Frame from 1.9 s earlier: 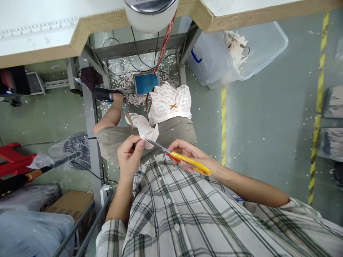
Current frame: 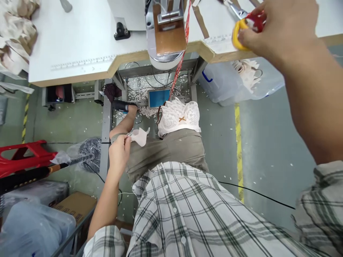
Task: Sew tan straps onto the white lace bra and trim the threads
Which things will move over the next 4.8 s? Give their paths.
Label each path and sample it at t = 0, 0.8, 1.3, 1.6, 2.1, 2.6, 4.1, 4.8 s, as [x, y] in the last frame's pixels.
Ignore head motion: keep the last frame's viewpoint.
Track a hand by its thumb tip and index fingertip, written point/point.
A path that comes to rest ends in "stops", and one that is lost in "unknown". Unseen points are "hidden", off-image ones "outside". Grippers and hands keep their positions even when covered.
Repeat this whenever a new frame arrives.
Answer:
scissors with yellow and red handles: [244, 21] [237, 29] stops
black thread snips on a red cord: [170, 98] [170, 98] [213, 111] [236, 118] [152, 140] [151, 140] [152, 139] [168, 121]
white lace bra with tan bow: [174, 121] [166, 123] [163, 124] [162, 125] [168, 123] [168, 123] [166, 120] [164, 123]
left hand: [131, 139]/[130, 139] [142, 132]/[141, 132] [136, 133]/[138, 133] [132, 134]/[135, 134] [138, 135]/[139, 134] [137, 135]/[138, 134] [141, 137]/[143, 135] [146, 135]/[147, 135]
right hand: [243, 27]/[252, 31] [165, 102]/[165, 106] unknown

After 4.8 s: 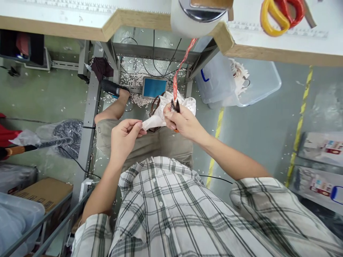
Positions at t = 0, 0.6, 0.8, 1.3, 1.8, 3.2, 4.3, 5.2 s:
black thread snips on a red cord: [175, 108] [155, 130] [155, 128] [155, 128] [170, 122] [177, 115] [164, 128] [194, 110]
left hand: [142, 122]/[142, 123] [144, 122]/[144, 122] [144, 124]/[144, 122] [145, 125]/[146, 123] [147, 130]/[147, 129] [146, 133]/[146, 133] [149, 135]/[150, 135] [138, 130]/[139, 129]
right hand: [165, 111]/[168, 118] [153, 133]/[153, 135] [152, 132]/[154, 137] [151, 131]/[155, 139] [160, 125]/[164, 132] [167, 117]/[165, 114] [157, 135]/[164, 137] [192, 111]/[190, 112]

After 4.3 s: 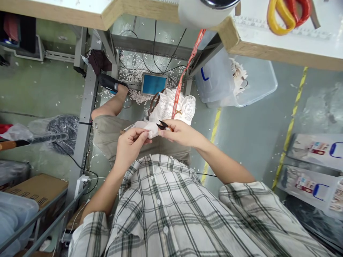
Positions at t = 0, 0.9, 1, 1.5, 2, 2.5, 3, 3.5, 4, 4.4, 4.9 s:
black thread snips on a red cord: [163, 126] [195, 108] [166, 126] [146, 131] [147, 131] [150, 129] [162, 121] [164, 127] [163, 137] [168, 141] [169, 145]
left hand: [149, 132]/[149, 133] [137, 127]/[138, 126] [138, 127]/[139, 126] [138, 129]/[138, 127] [141, 129]/[140, 128] [141, 128]/[141, 128] [138, 127]/[138, 126] [145, 133]/[143, 127] [145, 141]/[149, 140] [148, 143]/[151, 140] [153, 140]/[149, 144]
right hand: [157, 133]/[164, 135] [194, 109]/[191, 110] [166, 129]/[165, 131] [147, 134]/[147, 136] [146, 133]/[149, 139] [147, 131]/[147, 131] [154, 128]/[158, 131] [150, 133]/[148, 115] [157, 131]/[154, 137] [160, 132]/[157, 139] [158, 133]/[157, 139]

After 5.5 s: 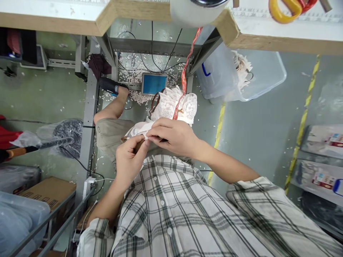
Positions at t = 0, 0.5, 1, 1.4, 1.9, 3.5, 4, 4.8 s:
black thread snips on a red cord: [162, 141] [159, 127] [184, 103] [184, 75] stops
white lace bra with tan bow: [171, 109] [172, 109] [167, 110] [176, 108] [180, 107] hidden outside outside
left hand: [148, 142]/[149, 140] [154, 144]/[151, 147] [145, 138]/[145, 140] [146, 135]/[148, 136] [144, 126]/[144, 122] unknown
right hand: [152, 136]/[149, 137] [157, 131]/[157, 132] [177, 113]/[184, 95] [150, 136]/[149, 135] [159, 125]/[155, 124] unknown

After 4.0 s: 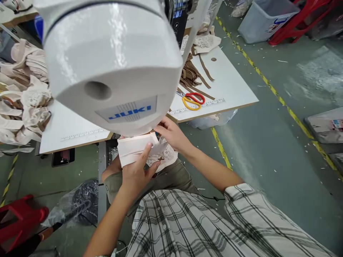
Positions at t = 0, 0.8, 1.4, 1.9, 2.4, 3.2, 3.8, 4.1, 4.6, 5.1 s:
white lace bra with tan bow: [150, 151] [149, 147] [150, 147] [152, 146] [151, 147] [153, 146] [167, 154] [180, 155] [175, 158] [172, 162]
left hand: [156, 161]/[150, 143] [151, 155]/[142, 140] [150, 155]/[142, 140] [150, 154]/[142, 139] [149, 155]/[142, 139] [148, 154]/[135, 137] [175, 178]/[160, 157] [170, 181]/[165, 162] [167, 171]/[170, 156] [163, 173]/[171, 179]
right hand: [153, 126]/[153, 126] [147, 119]/[150, 121] [148, 119]/[151, 121] [148, 119]/[149, 120] [154, 125]/[153, 124] [157, 146]/[157, 139] [165, 150]/[163, 151] [173, 154]/[171, 159] [173, 167]/[176, 170] [175, 173]/[176, 177]

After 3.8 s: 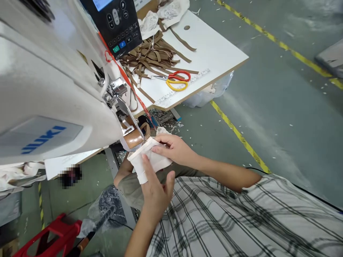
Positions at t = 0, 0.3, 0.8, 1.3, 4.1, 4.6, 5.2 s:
white lace bra with tan bow: [151, 155] [162, 150] [162, 151] [162, 155] [161, 142] stops
white lace bra with tan straps: [173, 11] [173, 11] [173, 11] [173, 11] [173, 11] [162, 9] outside
left hand: [172, 173]/[148, 158] [168, 177]/[157, 159] [160, 170]/[158, 153] [157, 172]/[164, 177] unknown
right hand: [152, 149]/[152, 150] [160, 151]/[162, 155] [165, 163]/[169, 165] [166, 170]/[169, 173] [146, 27]/[148, 21] [135, 4]/outside unknown

